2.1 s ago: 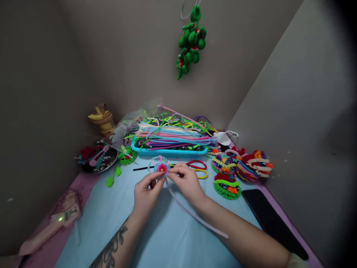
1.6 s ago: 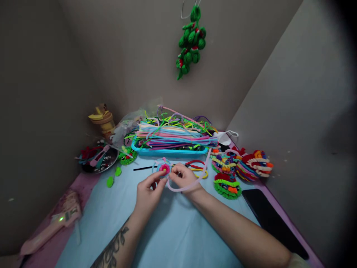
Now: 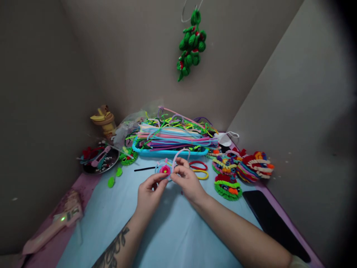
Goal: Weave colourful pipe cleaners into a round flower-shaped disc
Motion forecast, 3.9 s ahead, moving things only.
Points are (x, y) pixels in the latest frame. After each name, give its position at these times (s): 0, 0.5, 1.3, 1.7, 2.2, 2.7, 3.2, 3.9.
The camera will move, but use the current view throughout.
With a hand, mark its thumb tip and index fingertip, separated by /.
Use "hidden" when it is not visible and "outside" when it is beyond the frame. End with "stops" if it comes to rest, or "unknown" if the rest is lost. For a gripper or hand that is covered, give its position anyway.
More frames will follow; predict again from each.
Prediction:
pink and blue woven pipe cleaner flower disc: (165, 170) (166, 171) (170, 168) (167, 168) (166, 171) (168, 168) (166, 169) (156, 164)
left hand: (167, 180)/(167, 175) (166, 179)/(166, 176) (161, 183)/(158, 182) (163, 179)/(158, 171) (163, 181)/(162, 182) (162, 179)/(158, 175) (167, 181)/(168, 186) (155, 172)/(156, 179)
right hand: (170, 173)/(173, 177) (174, 169)/(176, 171) (178, 166)/(179, 173) (175, 167)/(175, 175) (173, 169)/(174, 176) (175, 167)/(176, 174) (174, 171)/(174, 176) (187, 161)/(183, 155)

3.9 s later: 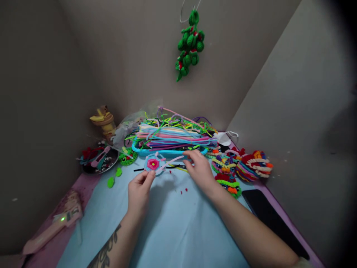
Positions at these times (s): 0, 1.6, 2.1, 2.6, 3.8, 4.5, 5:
pink and blue woven pipe cleaner flower disc: (155, 164) (146, 158) hidden hidden (158, 165) (160, 165) (156, 164)
left hand: (153, 171)/(154, 178) (149, 166)/(143, 173) unknown

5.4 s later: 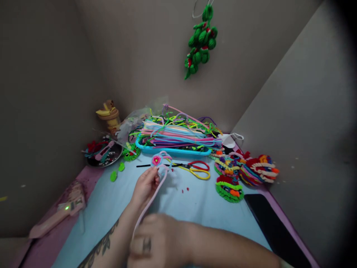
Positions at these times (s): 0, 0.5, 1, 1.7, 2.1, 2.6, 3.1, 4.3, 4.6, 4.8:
left hand: (159, 167)/(157, 173) (159, 168)/(158, 178) (164, 171)/(161, 178) (165, 172)/(163, 179) (165, 172)/(163, 180) (163, 169)/(161, 178) (156, 167)/(155, 169) (167, 173)/(167, 171) (168, 174)/(169, 173) (168, 174)/(170, 173)
right hand: (133, 253)/(141, 252) (171, 168)/(170, 169) (173, 167)/(171, 167) (174, 168)/(171, 165) (171, 168)/(169, 169) (173, 168)/(171, 165) (167, 172)/(169, 169) (171, 170)/(169, 169) stops

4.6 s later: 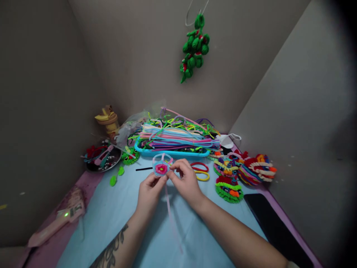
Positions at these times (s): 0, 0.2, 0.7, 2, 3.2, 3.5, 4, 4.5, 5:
pink and blue woven pipe cleaner flower disc: (162, 167) (162, 167) (165, 168) (163, 169) (161, 171) (162, 172) (164, 174) (165, 175) (160, 171)
left hand: (167, 177)/(168, 176) (167, 176)/(169, 176) (168, 178)/(169, 179) (165, 174)/(162, 185) (168, 177)/(154, 161) (169, 178)/(157, 162) (172, 180)/(160, 164) (173, 182)/(163, 167) (168, 177)/(155, 163)
right hand: (169, 172)/(170, 171) (169, 172)/(170, 170) (169, 173)/(172, 176) (171, 169)/(171, 166) (171, 170)/(171, 171) (170, 169)/(171, 172) (188, 158)/(185, 152) (194, 157)/(187, 157) (188, 168)/(181, 170)

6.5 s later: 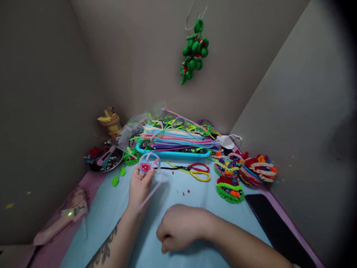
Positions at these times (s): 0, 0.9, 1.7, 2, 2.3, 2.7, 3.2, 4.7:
pink and blue woven pipe cleaner flower disc: (147, 165) (162, 172) (163, 172) (159, 170) (161, 172) (166, 177) (171, 166) (160, 169)
left hand: (155, 168)/(148, 165) (169, 179)/(157, 166) (171, 179)/(158, 163) (167, 174)/(155, 162) (168, 176)/(157, 164) (173, 182)/(164, 166) (164, 175)/(155, 164) (166, 176)/(161, 173)
right hand: (164, 246)/(172, 241) (171, 173)/(169, 173) (173, 175)/(172, 174) (167, 182)/(165, 182) (170, 176)/(170, 179) (172, 174)/(172, 174) (178, 163)/(181, 169) (178, 164)/(177, 165)

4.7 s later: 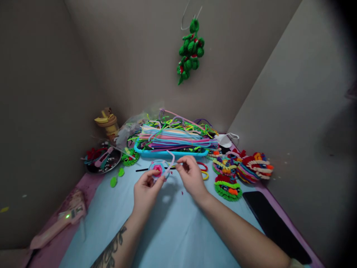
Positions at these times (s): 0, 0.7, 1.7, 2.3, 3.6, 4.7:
pink and blue woven pipe cleaner flower disc: (158, 169) (160, 171) (164, 172) (165, 173) (154, 167) (161, 171)
right hand: (177, 164)/(176, 165) (184, 164)/(178, 166) (181, 163)/(182, 163) (186, 162)/(183, 162) (162, 180)/(166, 181) (170, 174)/(171, 175)

